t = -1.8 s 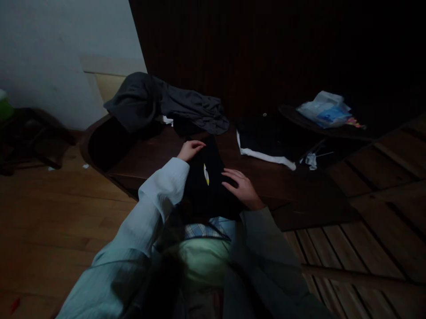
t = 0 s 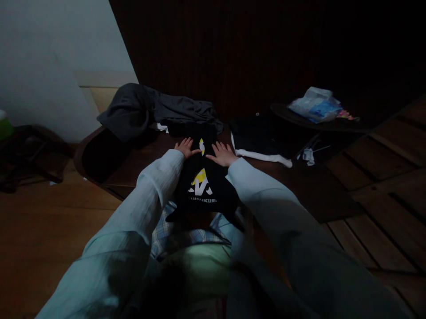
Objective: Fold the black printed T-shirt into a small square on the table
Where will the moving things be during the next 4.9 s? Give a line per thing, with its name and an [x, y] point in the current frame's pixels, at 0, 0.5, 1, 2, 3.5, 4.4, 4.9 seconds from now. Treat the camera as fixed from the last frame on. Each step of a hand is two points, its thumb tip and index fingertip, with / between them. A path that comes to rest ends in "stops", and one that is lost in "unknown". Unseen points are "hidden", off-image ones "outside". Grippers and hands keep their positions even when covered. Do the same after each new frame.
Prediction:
left hand: [199, 149]/[192, 140] [186, 150]/[188, 145] [196, 157]/[195, 148] [188, 152]/[192, 149] [183, 174]/[174, 170] [207, 190]/[205, 187] [195, 184]/[196, 177]
right hand: [205, 154]/[212, 145] [205, 145]/[211, 138] [212, 141]/[209, 137] [211, 155]/[210, 147] [228, 173]/[232, 176] [216, 178]/[218, 183] [206, 169]/[207, 167]

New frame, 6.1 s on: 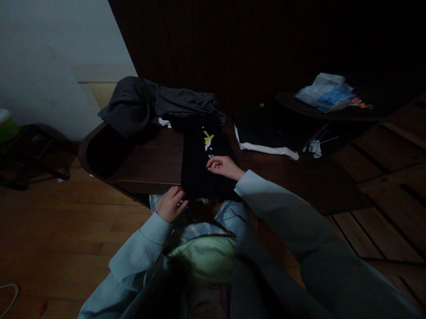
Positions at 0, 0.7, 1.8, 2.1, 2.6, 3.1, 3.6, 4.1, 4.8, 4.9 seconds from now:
left hand: [188, 198]/[185, 199] [184, 200]/[184, 200] [185, 196]/[189, 198] [190, 203]/[188, 202] [183, 205]/[184, 205] [208, 205]/[208, 197] [212, 198]/[213, 195] [201, 200]/[209, 196] [217, 210]/[224, 199] [209, 206]/[215, 194]
right hand: [209, 170]/[209, 169] [212, 170]/[210, 168] [214, 169]/[211, 168] [214, 169]/[211, 168] [217, 166]/[214, 164] [214, 164]/[212, 163] [214, 161]/[212, 161] [213, 160]/[212, 161] [209, 164]/[212, 158] [208, 164]/[212, 158]

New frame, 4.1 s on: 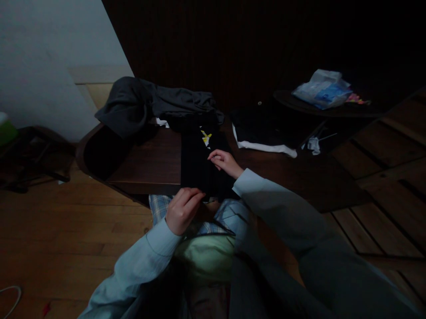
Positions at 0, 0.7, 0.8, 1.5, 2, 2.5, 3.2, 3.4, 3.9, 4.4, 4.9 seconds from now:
left hand: [198, 200]/[206, 195] [215, 209]/[222, 198] [207, 205]/[213, 193] [187, 205]/[189, 200] [193, 191]/[196, 178] [205, 178]/[208, 169] [219, 188]/[213, 190] [219, 188]/[212, 191] [208, 179]/[211, 173] [208, 185]/[211, 169] [174, 193]/[188, 182]
right hand: [210, 160]/[209, 160] [207, 163]/[209, 158] [206, 164]/[210, 158] [206, 164]/[207, 160] [214, 155]/[212, 153] [219, 149]/[223, 141] [209, 142]/[212, 144] [214, 130]/[214, 136] [212, 137]/[210, 138] [221, 186]/[214, 171] [241, 191]/[229, 178]

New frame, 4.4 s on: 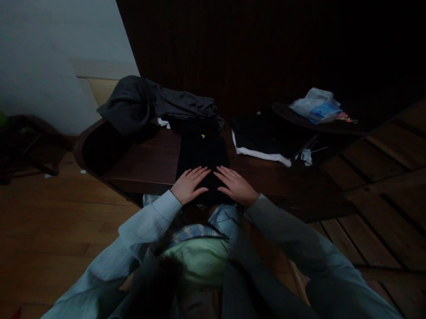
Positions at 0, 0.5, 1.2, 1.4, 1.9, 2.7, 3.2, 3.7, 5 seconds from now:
black printed T-shirt: [203, 165] [203, 167] [203, 173] [204, 166] [203, 156] [204, 156] [205, 156] [204, 157] [205, 163]
left hand: [206, 187]/[210, 172] [171, 194]/[186, 183] [178, 202]/[190, 198] [180, 179]/[173, 192] [183, 151]/[177, 140] [182, 172]/[182, 158] [183, 171]/[184, 165] [182, 172]/[182, 168] [182, 185]/[183, 183]
right hand: [218, 189]/[213, 174] [237, 196]/[226, 182] [238, 206]/[226, 201] [235, 180]/[239, 188] [223, 155]/[224, 146] [233, 174]/[233, 162] [232, 174]/[231, 166] [233, 175]/[231, 170] [236, 188]/[230, 185]

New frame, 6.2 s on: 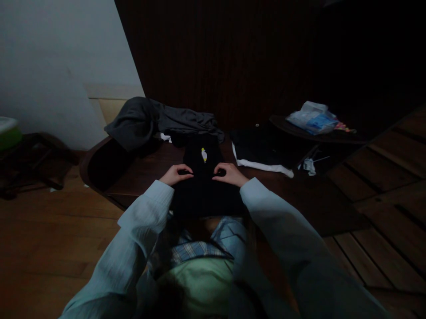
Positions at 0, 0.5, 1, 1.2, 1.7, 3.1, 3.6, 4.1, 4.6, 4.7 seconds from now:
black printed T-shirt: [205, 180] [206, 180] [205, 179] [205, 178] [206, 178] [206, 182] [206, 167] stops
left hand: [194, 177]/[192, 174] [193, 171]/[190, 170] [194, 173]/[193, 170] [194, 175]/[194, 172] [193, 165]/[192, 165] [176, 217]/[190, 210] [183, 150]/[183, 152] [182, 156]/[178, 146] [184, 153]/[184, 147] [183, 156]/[182, 148]
right hand: [212, 178]/[214, 174] [214, 177]/[217, 173] [216, 170]/[216, 170] [216, 172]/[214, 171] [217, 167]/[214, 164] [245, 209]/[233, 206] [230, 148]/[238, 156] [223, 158]/[224, 148] [222, 157]/[219, 152] [223, 158]/[221, 152]

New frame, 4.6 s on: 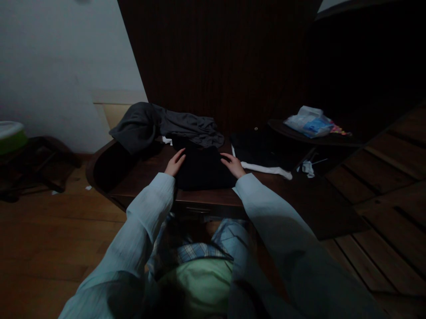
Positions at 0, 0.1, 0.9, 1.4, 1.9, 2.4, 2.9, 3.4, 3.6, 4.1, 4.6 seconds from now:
left hand: [185, 156]/[185, 150] [185, 159]/[184, 151] [182, 180]/[179, 183] [188, 192]/[188, 192] [187, 186]/[182, 188] [187, 192]/[183, 189] [182, 186]/[176, 187] [178, 182]/[169, 186] [180, 185]/[171, 187] [182, 187]/[179, 188] [179, 183]/[176, 184]
right hand: [222, 159]/[219, 155] [223, 161]/[222, 155] [232, 173]/[232, 177] [230, 187]/[227, 186] [230, 182]/[234, 183] [231, 188]/[232, 185] [233, 181]/[235, 181] [234, 177]/[242, 178] [232, 182]/[238, 180] [233, 182]/[235, 184] [237, 175]/[242, 177]

